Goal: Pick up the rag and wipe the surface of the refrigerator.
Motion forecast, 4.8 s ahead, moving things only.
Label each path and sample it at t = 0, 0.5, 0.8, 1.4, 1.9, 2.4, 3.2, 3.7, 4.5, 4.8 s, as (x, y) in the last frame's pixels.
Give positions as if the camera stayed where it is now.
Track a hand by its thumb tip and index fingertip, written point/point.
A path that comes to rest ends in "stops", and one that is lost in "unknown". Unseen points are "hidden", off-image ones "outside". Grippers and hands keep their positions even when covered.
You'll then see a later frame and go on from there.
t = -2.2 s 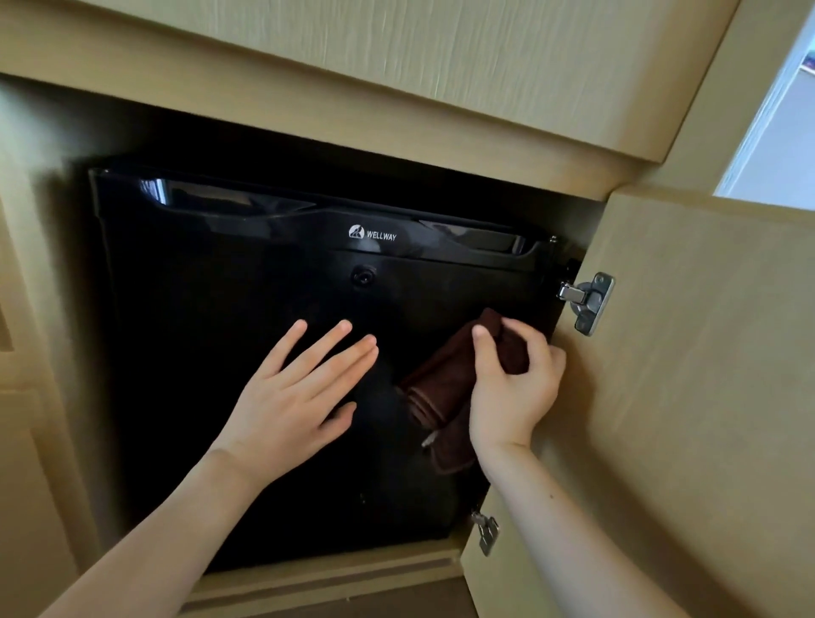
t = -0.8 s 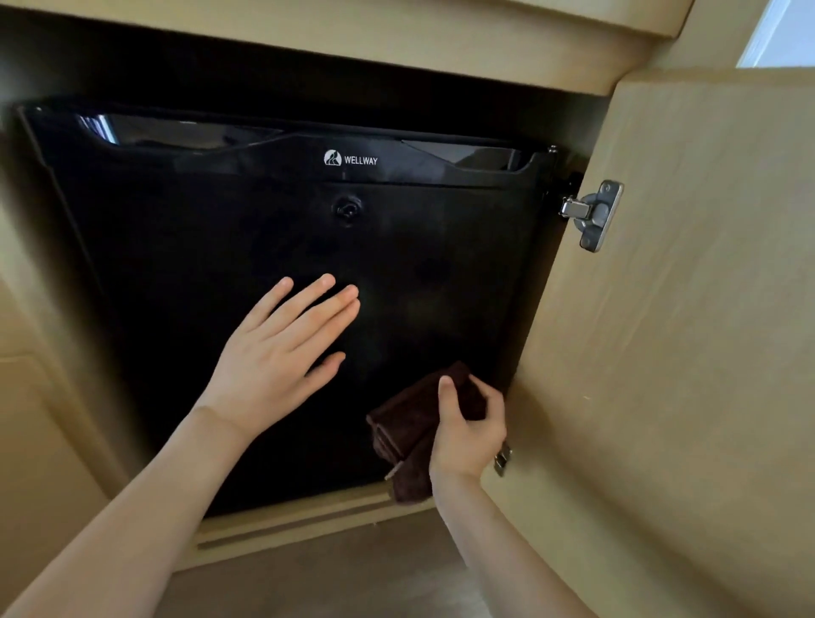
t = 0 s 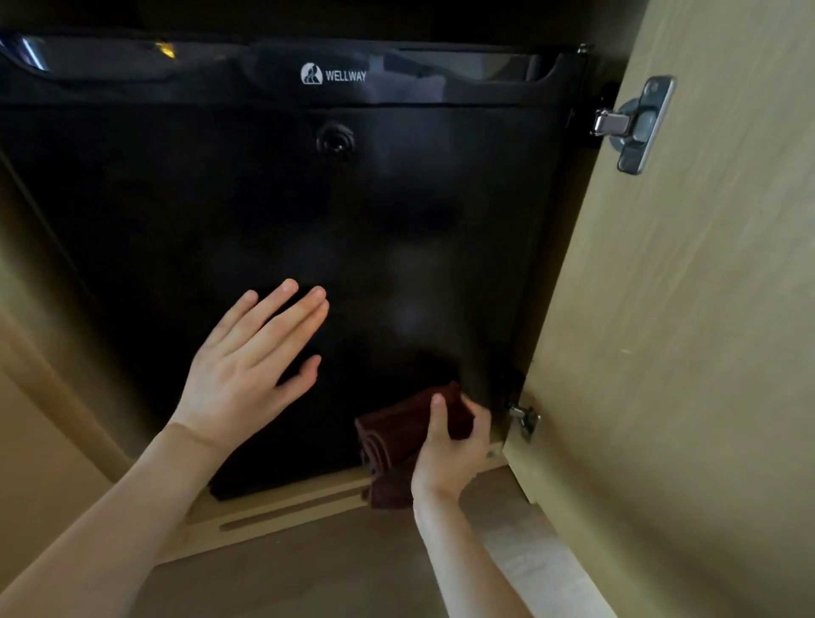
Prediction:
brown rag: (406, 441) (414, 342) (440, 407) (444, 365) (454, 343) (427, 277) (313, 248) (368, 397) (445, 396) (463, 258)
left hand: (311, 344)/(315, 292) (318, 343)/(320, 292) (331, 337)/(335, 283) (356, 319)/(361, 258) (355, 319)/(362, 257) (316, 284)/(315, 222) (212, 268)/(196, 192) (256, 277)/(257, 208) (327, 271)/(327, 206) (329, 269)/(334, 207)
right hand: (441, 396)/(457, 392) (445, 282)/(467, 271) (474, 353)/(487, 350) (483, 299)/(499, 295) (493, 277)/(511, 270) (462, 205)/(484, 196) (311, 174)/(337, 141) (387, 339)/(410, 323) (480, 345)/(496, 340) (490, 200)/(522, 186)

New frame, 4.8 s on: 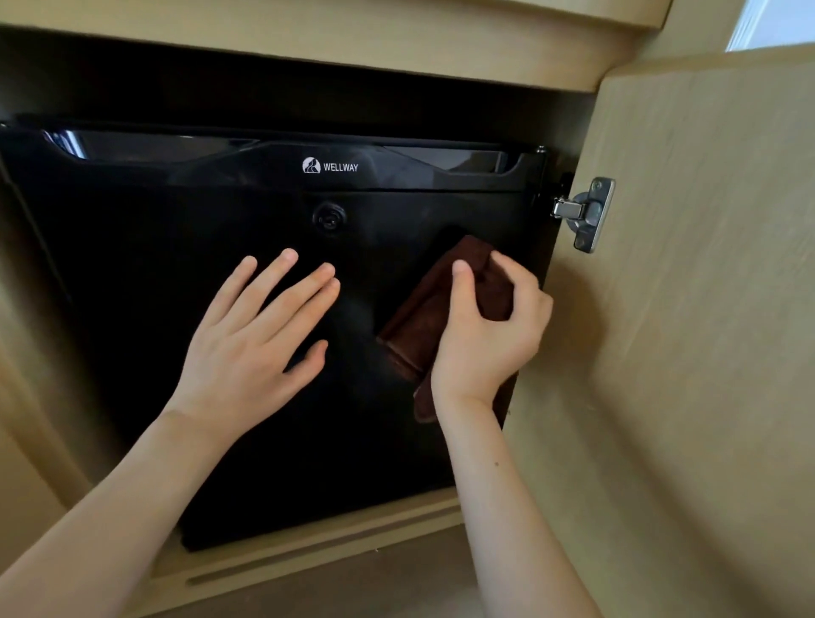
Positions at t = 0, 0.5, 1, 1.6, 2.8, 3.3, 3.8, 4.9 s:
brown rag: (439, 319) (421, 442) (435, 442) (368, 437) (280, 398) (295, 538) (262, 406) (271, 540)
left hand: (317, 323)/(325, 270) (317, 324)/(323, 273) (315, 324)/(323, 272) (271, 327)/(272, 276) (209, 354)/(207, 303) (206, 394)/(212, 346) (178, 364)/(184, 309) (174, 390)/(171, 329)
right hand: (464, 269)/(492, 258) (456, 396)/(474, 390) (476, 401)/(493, 397) (406, 391)/(425, 385) (316, 342)/(346, 336) (330, 486)/(350, 485) (297, 349)/(329, 341) (279, 506)/(296, 489)

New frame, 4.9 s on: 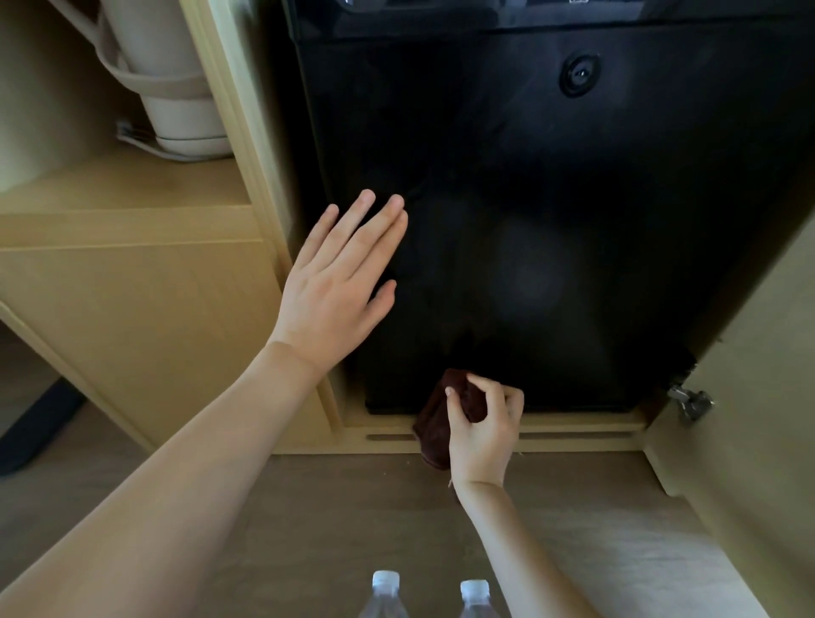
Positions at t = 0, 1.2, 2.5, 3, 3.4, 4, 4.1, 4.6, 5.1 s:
brown rag: (443, 417) (432, 384) (389, 275) (387, 341) (391, 387) (397, 392) (391, 348) (379, 395) (397, 344)
left hand: (385, 267)/(391, 206) (375, 254)/(383, 192) (327, 208)/(324, 133) (335, 228)/(340, 163) (354, 256)/(360, 191) (368, 253)/(358, 189) (373, 243)/(356, 178) (363, 217)/(324, 141) (364, 227)/(314, 153)
right hand: (450, 390)/(466, 379) (431, 362)/(449, 347) (384, 237)/(392, 211) (389, 308)/(397, 289) (395, 365)/(404, 347) (395, 365)/(407, 347) (392, 320)/(406, 300) (370, 384)/(376, 362) (398, 317)/(412, 294)

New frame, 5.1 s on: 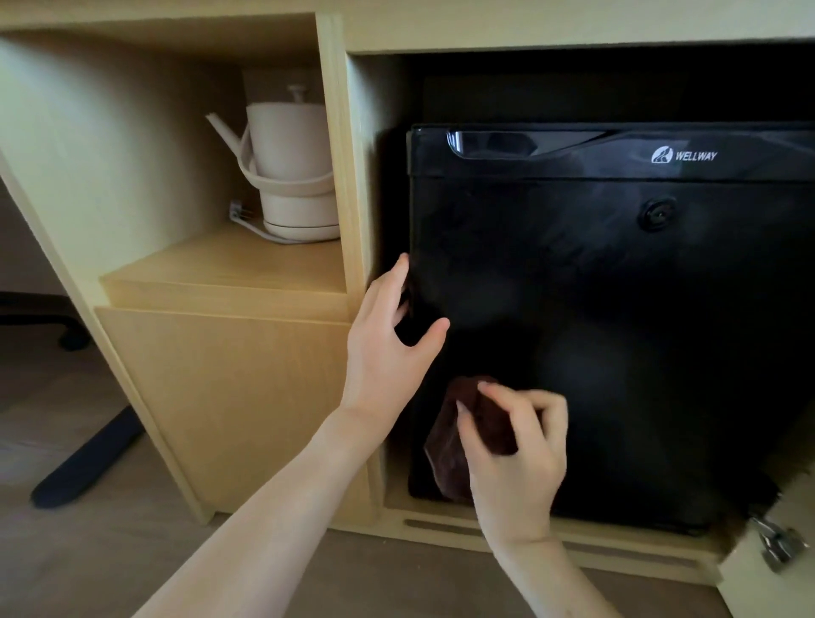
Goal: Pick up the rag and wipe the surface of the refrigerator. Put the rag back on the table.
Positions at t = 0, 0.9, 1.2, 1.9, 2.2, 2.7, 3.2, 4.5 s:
brown rag: (462, 436) (430, 514) (537, 524) (574, 558) outside hidden hidden hidden
left hand: (441, 319)/(406, 253) (424, 391)/(402, 330) (425, 389)/(399, 329) (464, 480)/(471, 442) outside unknown
right hand: (465, 407)/(482, 387) (432, 487)/(450, 475) (536, 480)/(556, 473) (564, 509)/(585, 484) outside/(801, 552) unknown

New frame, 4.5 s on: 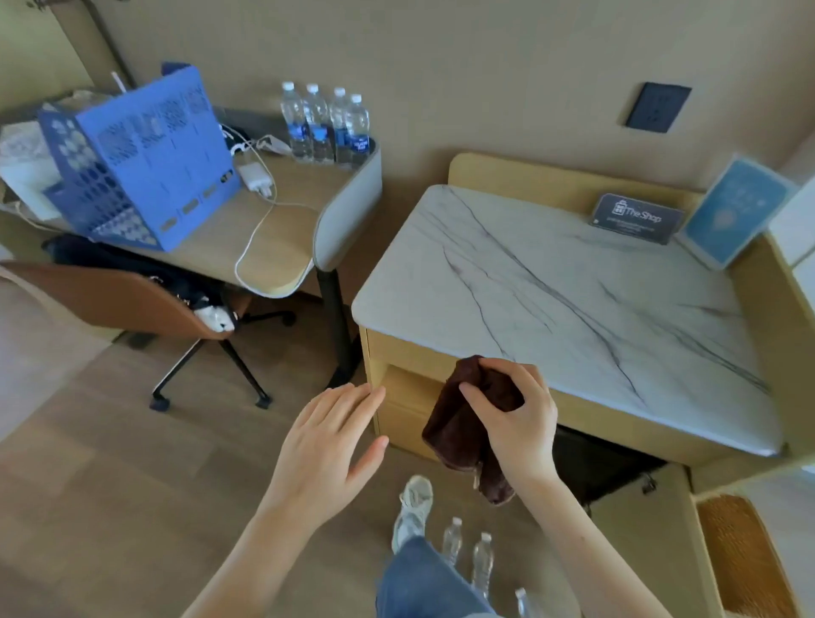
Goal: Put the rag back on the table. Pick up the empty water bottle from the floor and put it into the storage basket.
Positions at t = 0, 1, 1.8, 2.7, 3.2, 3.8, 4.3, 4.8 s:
brown rag: (467, 423) (444, 310) (453, 309) (462, 238) (462, 203) stops
left hand: (381, 436)/(379, 394) (402, 254)/(408, 247) (411, 249)/(419, 243) (420, 211)/(421, 208) (420, 201)/(421, 196) (420, 253)/(417, 252) (408, 250)/(411, 236) (263, 338)/(291, 320)
right hand: (464, 389)/(477, 367) (431, 266)/(442, 250) (427, 282)/(438, 274) (442, 217)/(451, 209) (448, 189)/(456, 184) (451, 269)/(459, 265) (453, 263)/(472, 256) (315, 371)/(348, 361)

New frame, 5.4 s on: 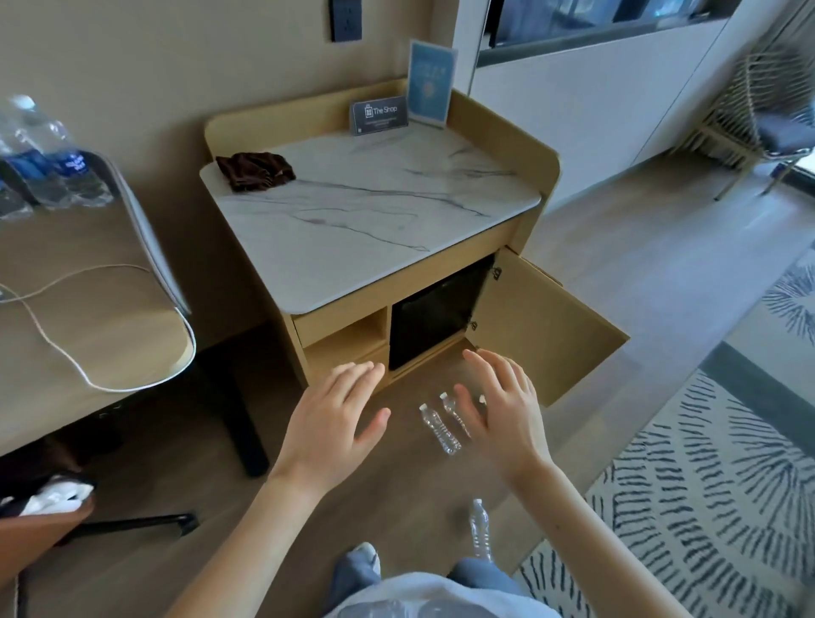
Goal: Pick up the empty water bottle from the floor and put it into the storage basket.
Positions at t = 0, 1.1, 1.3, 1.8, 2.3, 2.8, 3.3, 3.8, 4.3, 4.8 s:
empty clear plastic bottle: (480, 530) (480, 530) (480, 530) (480, 530) (480, 530) (480, 530) (477, 533) (484, 512) (485, 503) (483, 500)
left hand: (387, 407)/(380, 371) outside/(628, 615) outside/(616, 598) (524, 551)/(515, 507) (484, 501)/(483, 473) (479, 489)/(479, 473) (449, 485)/(453, 472) (449, 460)/(451, 448) (453, 431)/(433, 429) (455, 444)/(448, 444)
right hand: (462, 384)/(469, 357) outside/(749, 598) outside/(730, 585) (587, 552)/(594, 523) (550, 542)/(567, 521) (511, 530)/(527, 518) (472, 526)/(493, 517) (473, 514)/(489, 509) (474, 508)/(491, 498) (473, 505)/(490, 496)

